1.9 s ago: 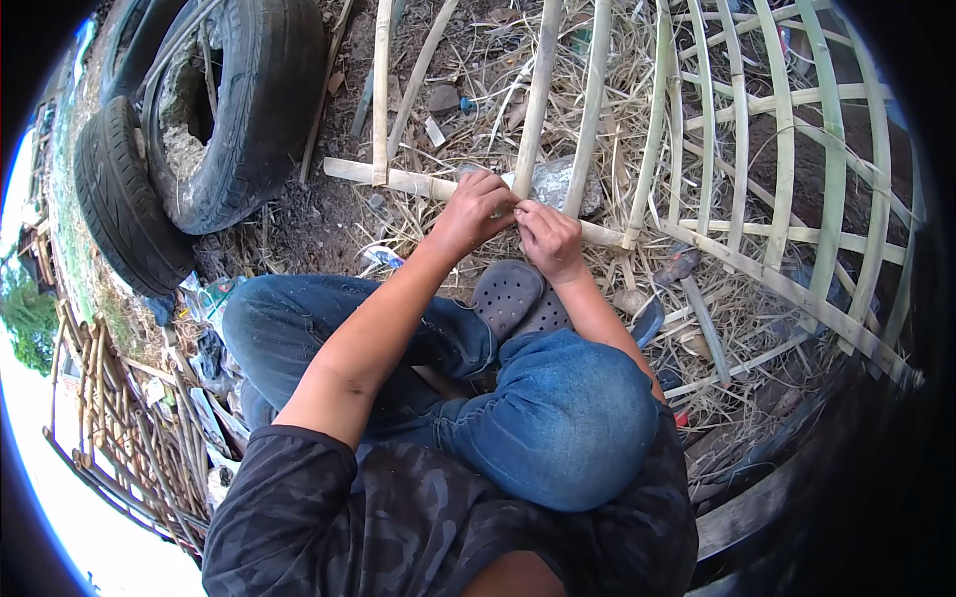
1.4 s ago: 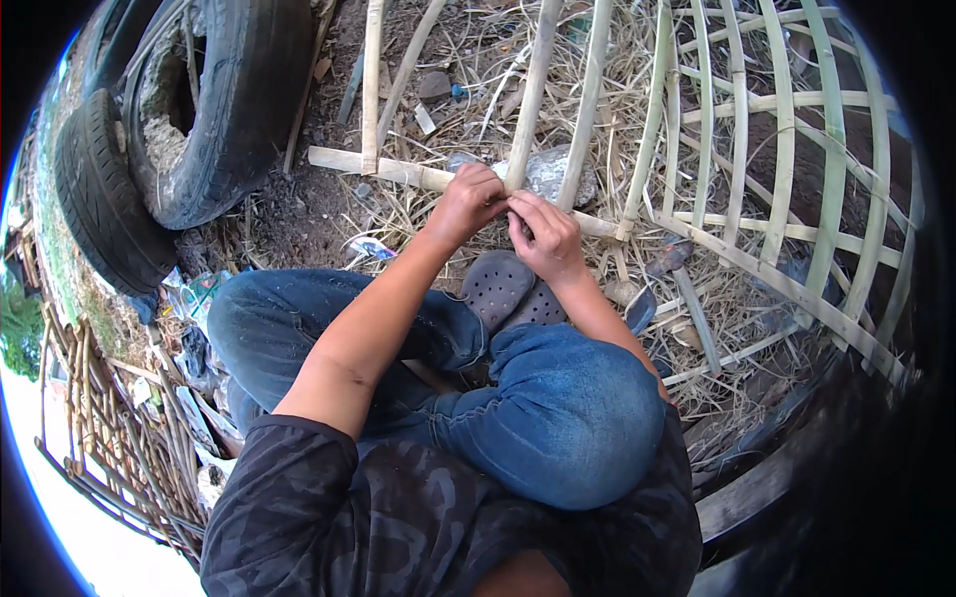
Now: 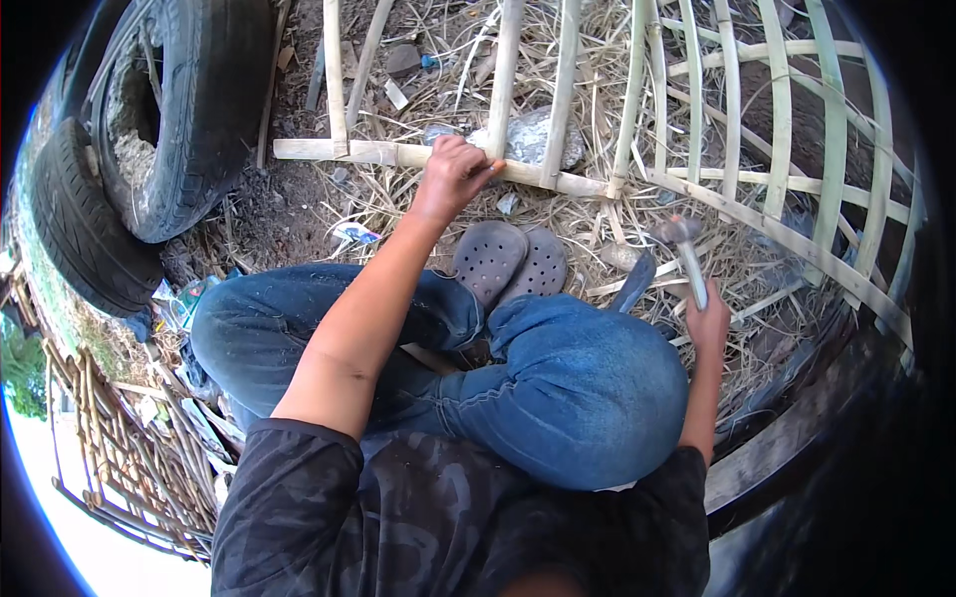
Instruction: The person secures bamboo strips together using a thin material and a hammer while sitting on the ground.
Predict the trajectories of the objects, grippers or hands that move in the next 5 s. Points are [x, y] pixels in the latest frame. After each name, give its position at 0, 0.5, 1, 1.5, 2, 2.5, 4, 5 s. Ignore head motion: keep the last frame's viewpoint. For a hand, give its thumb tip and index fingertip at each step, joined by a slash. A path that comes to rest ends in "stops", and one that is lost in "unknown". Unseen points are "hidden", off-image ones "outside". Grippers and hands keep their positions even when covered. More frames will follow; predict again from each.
ball-peen hammer with pale handle: [690, 263] [631, 243] [547, 206] [556, 219] [556, 223] [597, 238] [685, 414] [606, 350]
left hand: [502, 166]/[479, 169] [502, 167]/[480, 171] [503, 172]/[485, 172] [505, 173]/[485, 175] [504, 172]/[484, 169] [502, 172]/[486, 167] [516, 162]/[505, 154] [523, 160]/[509, 155]
right hand: [690, 302]/[701, 285] [626, 267]/[642, 248] [567, 238]/[580, 208] [573, 245]/[586, 218] [568, 244]/[580, 216] [596, 266]/[613, 241] [577, 461]/[603, 438] [546, 387]/[549, 386]

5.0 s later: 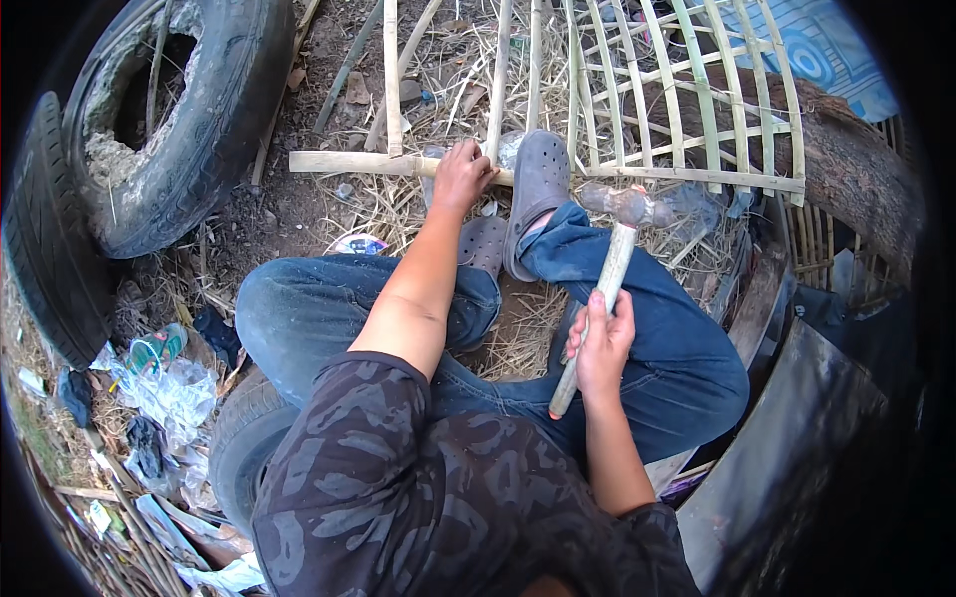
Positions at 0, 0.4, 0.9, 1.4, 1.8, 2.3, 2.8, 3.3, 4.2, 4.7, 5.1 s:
ball-peen hammer with pale handle: [617, 261] [593, 246] [527, 215] [523, 226] [607, 243] [646, 297] [523, 220] [510, 216] [555, 222] [696, 321] [702, 296]
left hand: [496, 173]/[485, 171] [495, 173]/[486, 170] [490, 178]/[484, 172] [484, 175]/[472, 172] [487, 163]/[474, 157] [485, 166]/[472, 160] [486, 172]/[475, 168] [476, 176]/[473, 170] [477, 170]/[465, 164] [477, 159]/[470, 149] [449, 153]/[456, 136]
right hand: [595, 291]/[592, 296] [574, 270]/[571, 277] [513, 242]/[520, 244] [504, 245]/[508, 250] [584, 264]/[578, 269] [621, 313]/[614, 319] [512, 244]/[521, 245] [501, 244]/[515, 238] [543, 249]/[549, 246] [675, 341]/[665, 341] [681, 324]/[672, 322]

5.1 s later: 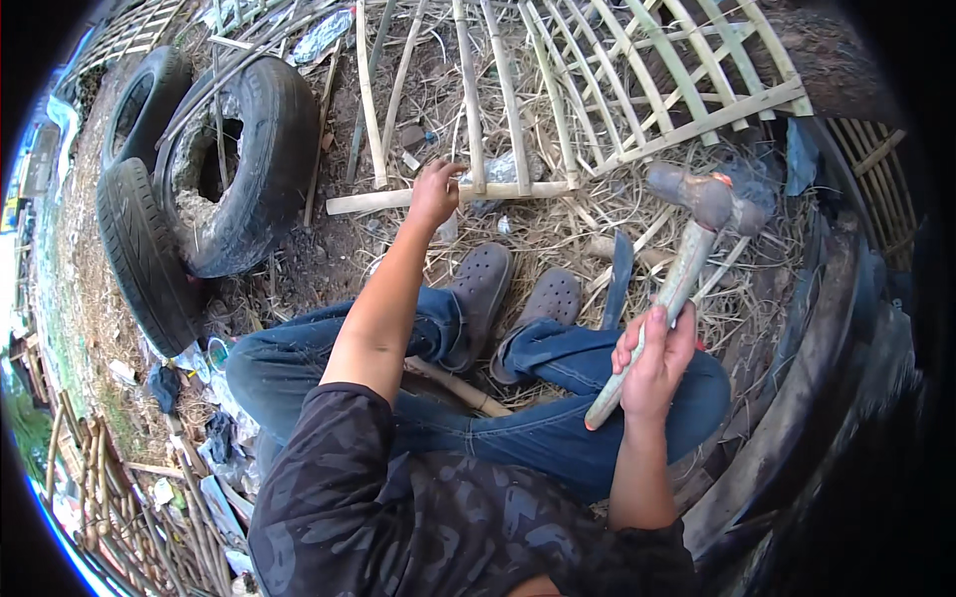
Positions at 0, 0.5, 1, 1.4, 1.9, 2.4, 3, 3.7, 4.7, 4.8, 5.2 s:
ball-peen hammer with pale handle: [686, 266] [575, 242] [550, 237] [522, 232] [524, 217] stops
left hand: [459, 185]/[462, 169] [505, 166]/[499, 163] stops
right hand: [659, 304]/[653, 306] [557, 264]/[551, 268] [532, 254]/[530, 266] [507, 256]/[523, 252] [508, 244]/[523, 239] [511, 248]/[527, 241] stops

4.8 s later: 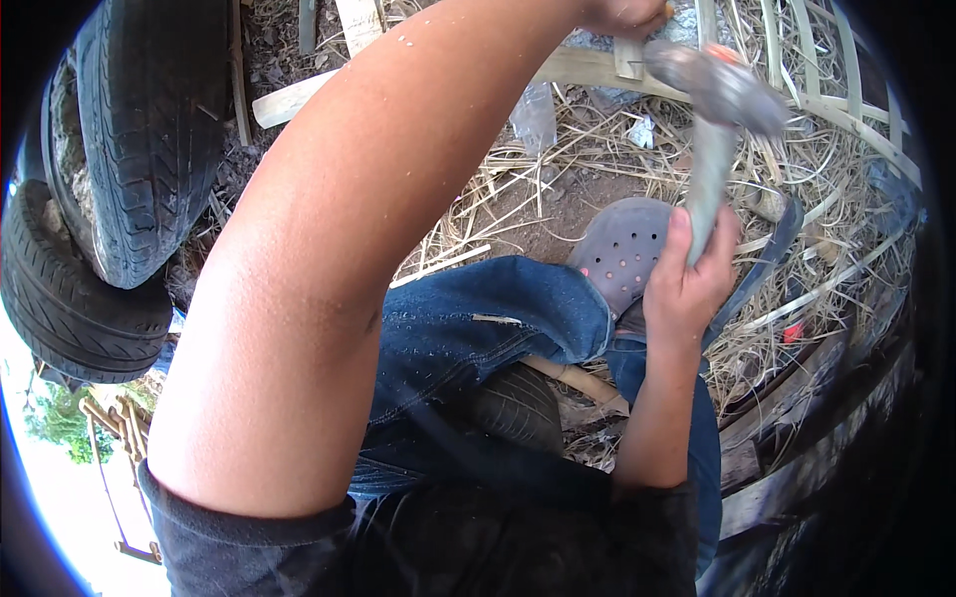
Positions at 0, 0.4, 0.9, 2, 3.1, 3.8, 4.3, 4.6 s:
ball-peen hammer with pale handle: [711, 161] [708, 157] [707, 155] [725, 192] [721, 187] [718, 175] [711, 165] [696, 162]
right hand: [679, 207]/[703, 190] [679, 210]/[698, 194] [674, 207]/[692, 192] [667, 213]/[693, 196] [675, 216]/[695, 202] [670, 217]/[692, 201] [671, 211]/[687, 201] [667, 206]/[683, 198]

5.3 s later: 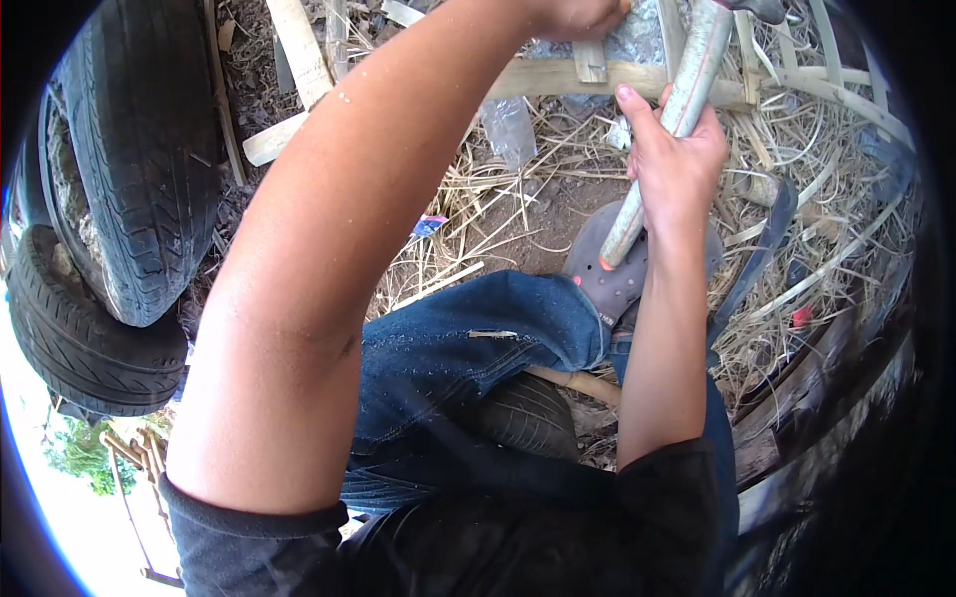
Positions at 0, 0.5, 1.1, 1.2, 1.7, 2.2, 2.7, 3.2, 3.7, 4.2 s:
ball-peen hammer with pale handle: [689, 93] [669, 72] [669, 80] [668, 77] [661, 75] [763, 183] [747, 179] [683, 153] [679, 125] [678, 128]
left hand: [620, 8]/[573, 5] [615, 6]/[572, 7] [617, 6]/[570, 5] [617, 6]/[570, 6] [619, 6]/[571, 6] [608, 80]/outside [625, 76]/outside [615, 71]/[590, 1] [599, 60]/[596, 4] [601, 64]/[598, 3]
right hand: [619, 92]/[648, 108] [599, 72]/[628, 92] [604, 65]/[632, 88] [598, 72]/[627, 93] [587, 71]/[623, 93] [695, 178]/[711, 189] [693, 199]/[703, 206] [656, 199]/[670, 203] [661, 183]/[678, 178] [667, 189]/[684, 184]

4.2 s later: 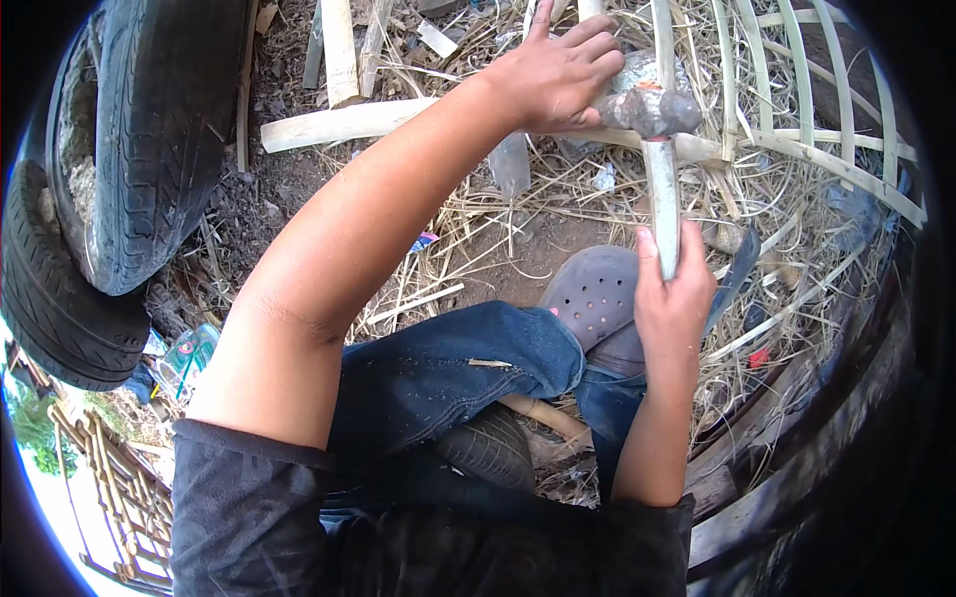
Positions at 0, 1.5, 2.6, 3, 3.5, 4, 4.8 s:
ball-peen hammer with pale handle: [662, 176] [683, 176] [701, 182] [674, 172] [678, 179] [714, 190] [721, 187]
left hand: [601, 115]/[609, 60] [614, 115]/[619, 53] [622, 114]/[621, 53] stops
right hand: [647, 228]/[661, 225] [662, 233]/[674, 224] [667, 224]/[682, 218] [661, 226]/[674, 219] [663, 230]/[675, 228] [669, 227]/[682, 220] [678, 230]/[689, 225]

